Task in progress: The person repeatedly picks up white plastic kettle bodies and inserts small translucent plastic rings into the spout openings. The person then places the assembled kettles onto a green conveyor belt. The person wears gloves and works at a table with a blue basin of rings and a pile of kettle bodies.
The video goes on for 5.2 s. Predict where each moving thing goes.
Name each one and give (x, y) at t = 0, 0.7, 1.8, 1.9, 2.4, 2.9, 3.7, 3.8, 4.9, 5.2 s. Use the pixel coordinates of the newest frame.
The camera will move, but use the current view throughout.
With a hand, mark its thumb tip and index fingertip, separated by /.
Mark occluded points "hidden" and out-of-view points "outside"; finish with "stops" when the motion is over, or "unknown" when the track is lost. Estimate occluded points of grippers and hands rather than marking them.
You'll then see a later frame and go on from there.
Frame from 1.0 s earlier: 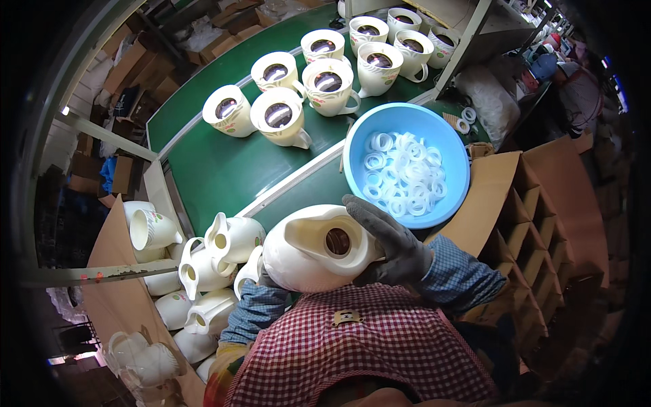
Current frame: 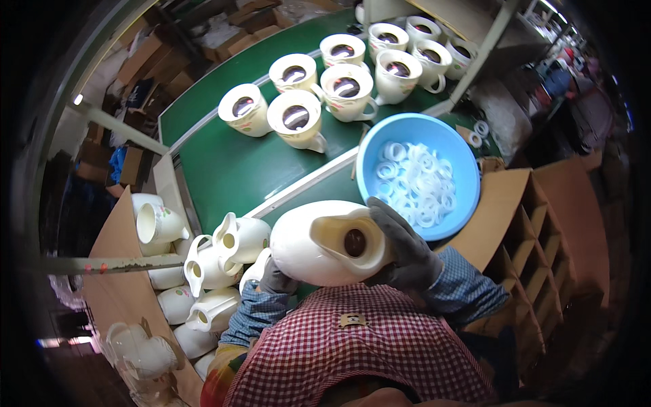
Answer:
white plastic kettle body: (328, 244) (211, 152) (217, 135) stops
shiny glass flask liner: hidden hidden hidden hidden hidden (578, 306) (304, 285) (303, 287) (306, 274) (308, 280)
left hand: (296, 251)/(303, 232) (216, 167)/(211, 157) (283, 180)/(294, 167) (295, 189)/(305, 175) (323, 229)/(338, 216) (352, 250)/(366, 234) (263, 277)/(287, 248) (259, 277)/(282, 248) (266, 277)/(308, 251) (267, 278)/(307, 256)
right hand: (365, 284)/(373, 215) (364, 262)/(354, 232) (567, 327)/(562, 329) (560, 328)/(552, 332) (553, 318)/(550, 323) (581, 304)/(595, 299) (388, 173)/(389, 163) (388, 176)/(389, 166) (330, 256)/(321, 229) (330, 264)/(323, 234)

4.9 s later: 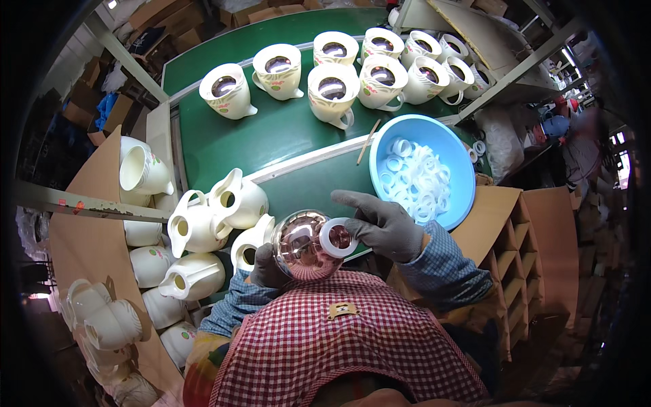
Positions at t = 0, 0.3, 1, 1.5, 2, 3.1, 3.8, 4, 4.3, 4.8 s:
white plastic kettle body: (252, 247) (252, 247) (259, 253) (335, 198) (318, 242) (325, 246) (319, 234) (294, 160) (266, 117) (270, 115)
shiny glass flask liner: (308, 245) (309, 251) (179, 255) (226, 244) hidden hidden hidden hidden hidden hidden
translucent plastic ring: (339, 237) (335, 236) (170, 224) (244, 220) hidden hidden hidden hidden hidden hidden
left hand: (267, 242)/(311, 222) (267, 243)/(310, 227) (155, 282)/(164, 239) (187, 263)/(218, 229) (277, 226)/(299, 216) (354, 239)/(359, 217) (283, 240)/(291, 215) (265, 176)/(268, 155) (275, 133)/(276, 117) (291, 109)/(293, 90)
right hand: (345, 226)/(336, 199) (346, 233)/(337, 204) (274, 278)/(244, 250) (385, 216)/(377, 184) (363, 280)/(363, 245) (380, 281)/(373, 244) (360, 267)/(374, 214) (378, 247)/(380, 210) (385, 267)/(382, 236) (508, 282)/(519, 273)

